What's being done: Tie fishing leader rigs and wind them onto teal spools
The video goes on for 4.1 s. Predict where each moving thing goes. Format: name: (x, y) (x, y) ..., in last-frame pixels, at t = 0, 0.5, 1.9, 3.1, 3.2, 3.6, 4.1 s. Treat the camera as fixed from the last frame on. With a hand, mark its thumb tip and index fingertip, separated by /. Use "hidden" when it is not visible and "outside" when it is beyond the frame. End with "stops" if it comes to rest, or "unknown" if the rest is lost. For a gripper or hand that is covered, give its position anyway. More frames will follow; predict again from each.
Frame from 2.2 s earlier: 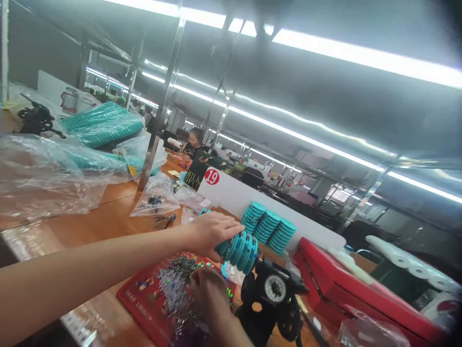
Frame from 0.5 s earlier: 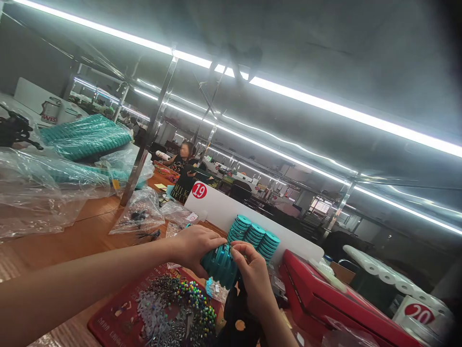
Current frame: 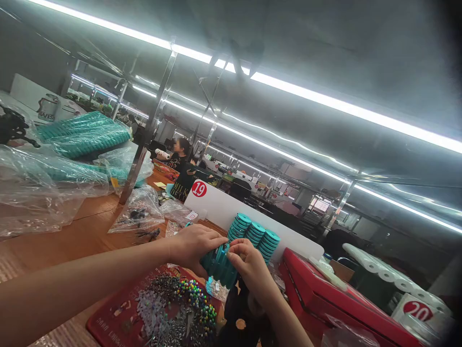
left hand: (208, 280)/(230, 243) (209, 277)/(229, 245) (206, 275)/(227, 241) (208, 280)/(225, 247) (208, 280)/(224, 247) (208, 279)/(224, 246) (208, 278)/(220, 248)

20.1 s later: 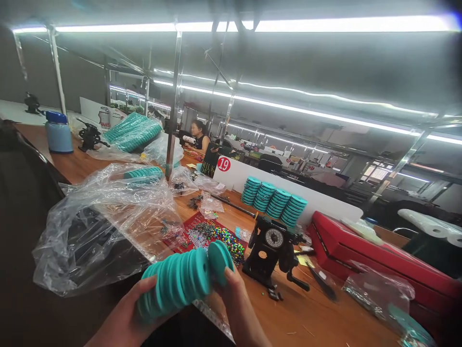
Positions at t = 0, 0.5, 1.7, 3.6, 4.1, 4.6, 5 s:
long stack of empty teal spools: (180, 280) (167, 287) (161, 295) hidden hidden (216, 298) (209, 295)
short stack of empty teal spools: hidden hidden hidden outside outside (302, 340) (293, 316)
single teal spool: hidden hidden hidden hidden (259, 343) (259, 344) (271, 315)
left hand: (161, 276)/(175, 269) (151, 282)/(167, 273) (141, 296)/(153, 281) unknown
right hand: (228, 266)/(218, 245) (214, 276)/(213, 253) (187, 276)/(199, 253) outside outside outside/(307, 307) (289, 331)/(288, 293)

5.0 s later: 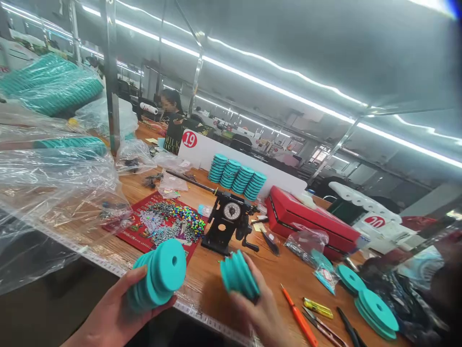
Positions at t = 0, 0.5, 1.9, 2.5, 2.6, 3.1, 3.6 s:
long stack of empty teal spools: (157, 275) (116, 231) (150, 163) stops
short stack of empty teal spools: (240, 276) (174, 224) (167, 168) (159, 163) (161, 163) (170, 169) (187, 187)
left hand: (153, 270)/(161, 254) (110, 224)/(125, 211) (148, 154)/(159, 161) (148, 157)/(162, 160) (147, 158)/(162, 159) (149, 160)/(164, 161) (149, 161)/(162, 161)
right hand: (235, 289)/(239, 257) (190, 218)/(178, 221) (162, 169)/(172, 171) (153, 173)/(167, 150) (158, 173)/(168, 155) (169, 182)/(177, 165) (152, 177)/(161, 152)

